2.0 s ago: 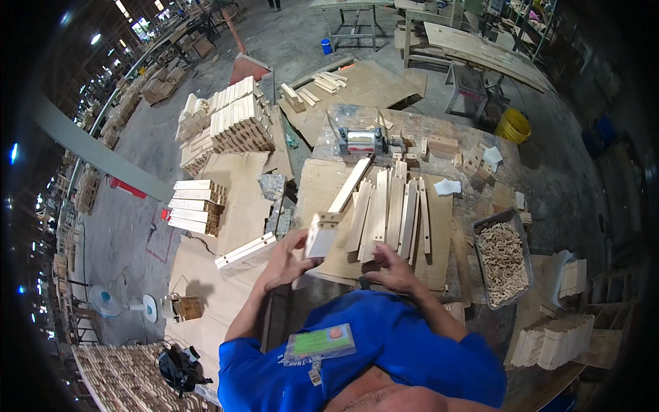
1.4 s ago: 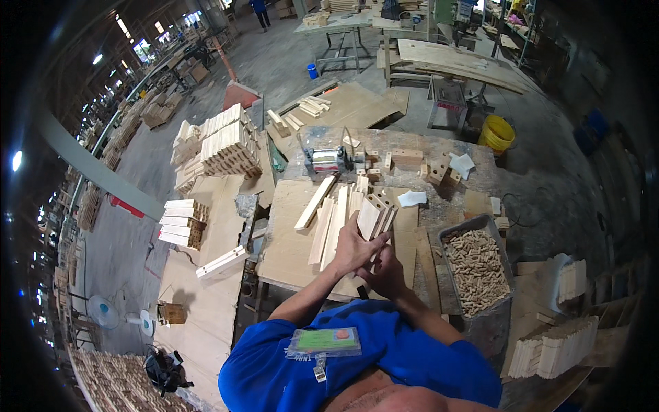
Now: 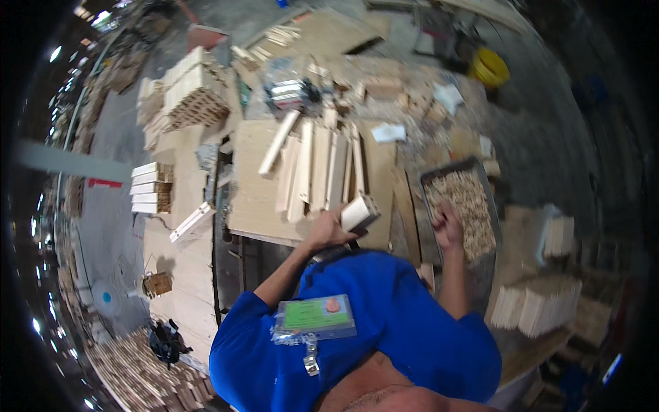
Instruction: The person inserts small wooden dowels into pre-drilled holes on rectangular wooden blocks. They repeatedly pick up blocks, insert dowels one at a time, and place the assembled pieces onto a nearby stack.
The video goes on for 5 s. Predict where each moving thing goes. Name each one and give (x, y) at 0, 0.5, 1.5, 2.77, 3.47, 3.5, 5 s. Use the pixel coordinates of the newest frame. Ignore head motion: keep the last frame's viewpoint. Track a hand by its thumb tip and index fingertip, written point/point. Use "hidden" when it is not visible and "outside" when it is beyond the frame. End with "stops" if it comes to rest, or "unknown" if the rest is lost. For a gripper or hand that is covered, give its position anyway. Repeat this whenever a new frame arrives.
bundle of drilled wooden blocks: (355, 217) (355, 229) (356, 234) (358, 232) (364, 239) (364, 237) (351, 220)
small bunch of wooden dowels: (440, 209) (385, 217) (379, 220) (395, 209) (390, 221) (390, 219) (386, 209)
left hand: (363, 236)/(355, 208) (362, 244)/(360, 223) (361, 248)/(363, 222) (359, 249)/(362, 224) (360, 252)/(364, 224) (360, 252)/(364, 224) (356, 235)/(351, 211)
right hand: (446, 202)/(443, 204) (390, 219)/(390, 213) (380, 225)/(380, 218) (399, 219)/(400, 203) (391, 215)/(395, 218) (391, 215)/(395, 217) (391, 206)/(392, 203)

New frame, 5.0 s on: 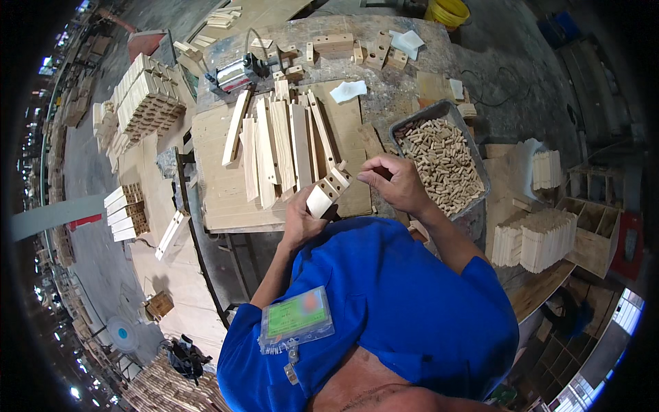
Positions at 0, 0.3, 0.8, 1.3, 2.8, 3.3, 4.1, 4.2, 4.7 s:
bundle of drilled wooden blocks: (325, 194) (328, 193) (329, 196) (316, 183) (301, 183) (262, 156) (287, 180) (291, 181) (316, 183)
long flat brown wooden stick: (372, 143) (372, 143) (372, 143) (379, 158) (385, 118) (376, 144) (384, 176) stops
left hand: (334, 209)/(324, 184) (331, 210)/(325, 183) (327, 213)/(322, 181) (329, 193)/(314, 175) (311, 192)/(294, 168) (275, 151)/(259, 146) (303, 185)/(297, 176) (307, 189)/(300, 178) (331, 195)/(319, 177)
right hand: (364, 172)/(365, 169) (360, 176)/(359, 172) (358, 178)/(362, 174) (382, 180)/(393, 159) (395, 170)/(402, 152) (384, 183)/(394, 167) (405, 162)/(411, 152) (414, 156)/(418, 148) (415, 146)/(416, 144)

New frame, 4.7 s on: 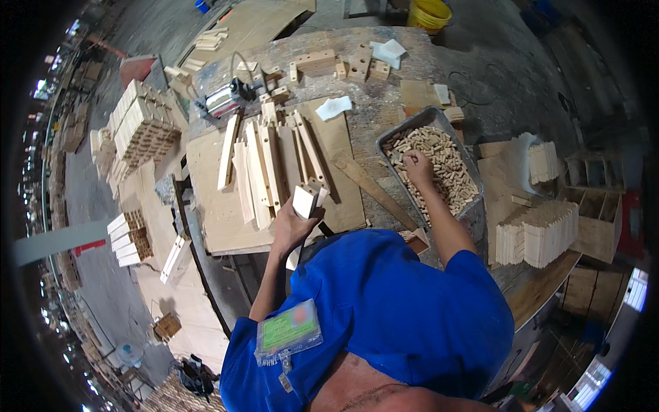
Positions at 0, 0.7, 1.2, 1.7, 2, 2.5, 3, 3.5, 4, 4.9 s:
bundle of drilled wooden blocks: (305, 204) (319, 212) (324, 210) (321, 212) (317, 208) (317, 206) (322, 207) (323, 210) (287, 198) (283, 200)
long flat brown wooden stick: (374, 192) (374, 192) (374, 192) (374, 192) (374, 192) (374, 192) (374, 192) (374, 192) (356, 179) (370, 125)
small wooden dowel: (406, 157) (335, 194) (340, 194) (337, 192) (329, 187) (329, 182) hidden hidden hidden hidden
small wooden dowel: hidden hidden hidden hidden (393, 163) (349, 182) (337, 189) (335, 191) (295, 177) hidden
left hand: (320, 214)/(308, 197) (323, 225)/(319, 195) (325, 225)/(324, 193) (327, 225)/(320, 200) (330, 219)/(319, 200) (330, 216)/(319, 197) (328, 221)/(319, 191) (330, 222)/(321, 192) (300, 205)/(285, 188) (296, 204)/(283, 190)
right hand: (402, 156)/(403, 154) (341, 195)/(341, 189) (347, 192)/(349, 189) (364, 168)/(360, 170) (393, 162)/(397, 160) (354, 180)/(355, 176) (344, 191)/(348, 188) (341, 193)/(345, 188) (373, 198)/(376, 174) (369, 153)/(373, 142)

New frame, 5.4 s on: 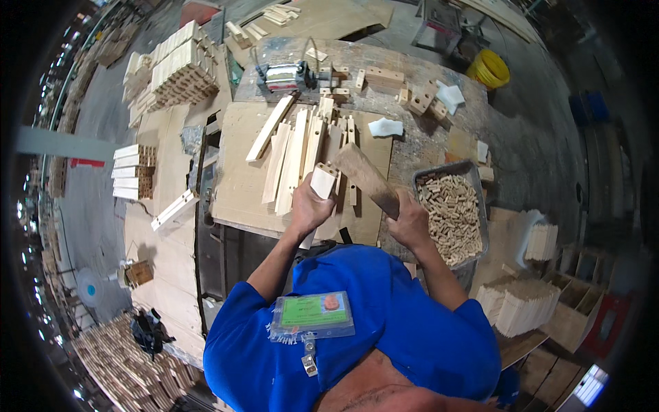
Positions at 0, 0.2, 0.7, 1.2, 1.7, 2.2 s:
bundle of drilled wooden blocks: (322, 184) (309, 169) (301, 159) (340, 200) (353, 216) (353, 219)
long flat brown wooden stick: (371, 182) (417, 180) (410, 209) (406, 189) stops
small wooden dowel: hidden hidden hidden (433, 197) (376, 207) (376, 214)
left hand: (332, 192)/(325, 174) (325, 170)/(318, 160) (324, 164)/(309, 157) (352, 209)/(342, 189) (350, 228)/(357, 203) (346, 229)/(352, 211)
right hand: (392, 209)/(404, 190) (398, 208)/(414, 194) (395, 219)/(404, 208) (428, 196)/(429, 195) (381, 208)/(383, 204) (380, 213)/(382, 211)

